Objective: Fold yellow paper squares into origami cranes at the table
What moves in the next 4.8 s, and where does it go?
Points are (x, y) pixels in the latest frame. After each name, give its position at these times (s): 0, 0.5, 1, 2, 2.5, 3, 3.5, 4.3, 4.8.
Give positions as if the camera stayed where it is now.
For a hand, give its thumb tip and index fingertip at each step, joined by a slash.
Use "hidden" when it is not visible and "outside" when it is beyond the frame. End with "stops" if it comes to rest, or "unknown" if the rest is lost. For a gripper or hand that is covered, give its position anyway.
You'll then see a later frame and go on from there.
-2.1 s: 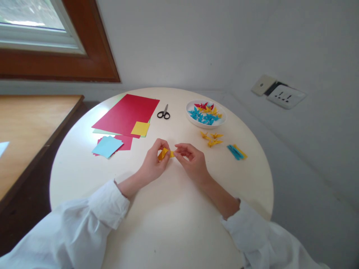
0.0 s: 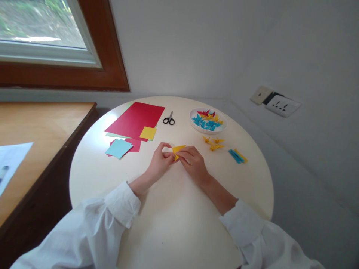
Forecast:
left hand: (176, 156)/(171, 149) (177, 155)/(171, 147) (175, 154)/(171, 146) (176, 154)/(174, 148) (176, 154)/(178, 153) (175, 153)/(178, 154) (175, 155)/(177, 155) (179, 155)/(177, 157) (178, 153)/(174, 157)
right hand: (179, 155)/(174, 157) (179, 156)/(172, 155) (179, 156)/(172, 155) (181, 152)/(180, 151) (180, 153)/(180, 152) stops

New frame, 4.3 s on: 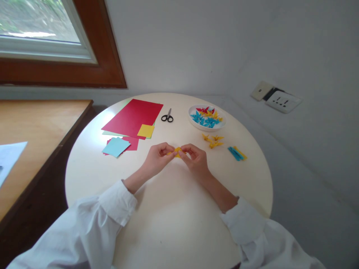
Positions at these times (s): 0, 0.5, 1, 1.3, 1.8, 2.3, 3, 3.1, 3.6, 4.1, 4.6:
right hand: (179, 152)/(180, 152) (176, 152)/(178, 152) (175, 153)/(177, 154) (175, 153)/(176, 156) (176, 152)/(182, 150) (177, 149)/(178, 151) (174, 154)/(176, 155) (174, 153)/(176, 155) (173, 157)/(175, 159) (173, 157)/(181, 162) (174, 156)/(177, 161)

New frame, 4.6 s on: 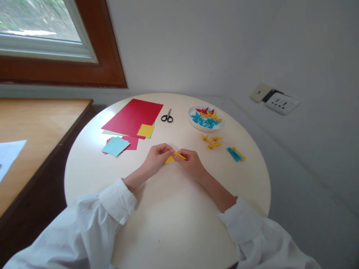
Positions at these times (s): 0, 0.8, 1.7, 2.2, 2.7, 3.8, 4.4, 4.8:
partly folded yellow origami paper: (176, 155) (177, 156) (173, 154) (178, 148) (176, 148) (179, 148) stops
left hand: (175, 151)/(173, 156) (175, 153)/(174, 156) (173, 148)/(171, 152) (174, 150)/(173, 154) (172, 146)/(171, 146) (174, 148)/(174, 148) (176, 152)/(176, 152) (176, 153)/(176, 152)
right hand: (173, 156)/(176, 161) (173, 158)/(178, 163) (176, 152)/(176, 156) (182, 145)/(182, 152) (183, 145)/(180, 151) (177, 151)/(176, 145) (179, 152)/(180, 150) (179, 153)/(179, 152)

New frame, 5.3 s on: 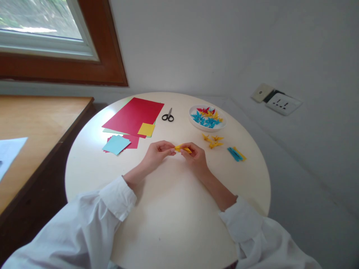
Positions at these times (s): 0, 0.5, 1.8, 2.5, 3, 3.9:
left hand: (176, 151)/(176, 149) (174, 152)/(175, 152) (177, 150)/(174, 149) (177, 150)/(178, 156) (180, 151)/(183, 153) (177, 151)/(180, 154)

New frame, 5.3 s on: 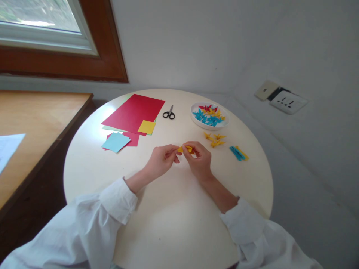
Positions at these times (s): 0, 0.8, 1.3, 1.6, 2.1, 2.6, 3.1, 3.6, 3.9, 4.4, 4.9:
partly folded yellow origami paper: (184, 149) (183, 151) (185, 150) (184, 150) (179, 148) (175, 148) (169, 143) (165, 143) (165, 144) (165, 145) (169, 149)
left hand: (177, 153)/(182, 153) (181, 152)/(182, 155) (180, 151)/(180, 157) (181, 152)/(181, 156) (176, 149)/(173, 155) (176, 149)/(173, 155) (166, 142)/(169, 146) (162, 145)/(159, 133) (162, 149)/(162, 136) (163, 147)/(164, 144) (167, 151)/(166, 149)
right hand: (184, 148)/(183, 148) (183, 149)/(182, 149) (183, 149)/(182, 149) (182, 149)/(181, 149) (181, 148)/(179, 146) (179, 148)/(178, 144) (187, 151)/(185, 142) (181, 153)/(182, 142) stops

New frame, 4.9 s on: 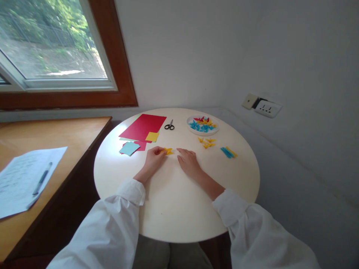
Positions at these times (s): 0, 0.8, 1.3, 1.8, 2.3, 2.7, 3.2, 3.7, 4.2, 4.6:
left hand: (167, 152)/(166, 151) (176, 155)/(179, 153) (175, 152)/(175, 152) (175, 153)/(174, 153) (176, 152)/(173, 152) stops
right hand: (179, 156)/(176, 150) (180, 152)/(178, 151) (180, 154)/(177, 153) (179, 154)/(178, 154) (179, 154)/(181, 154) (179, 153)/(181, 155) (179, 152)/(181, 155) (179, 151)/(182, 153) (182, 149)/(183, 149) (179, 151)/(182, 150)

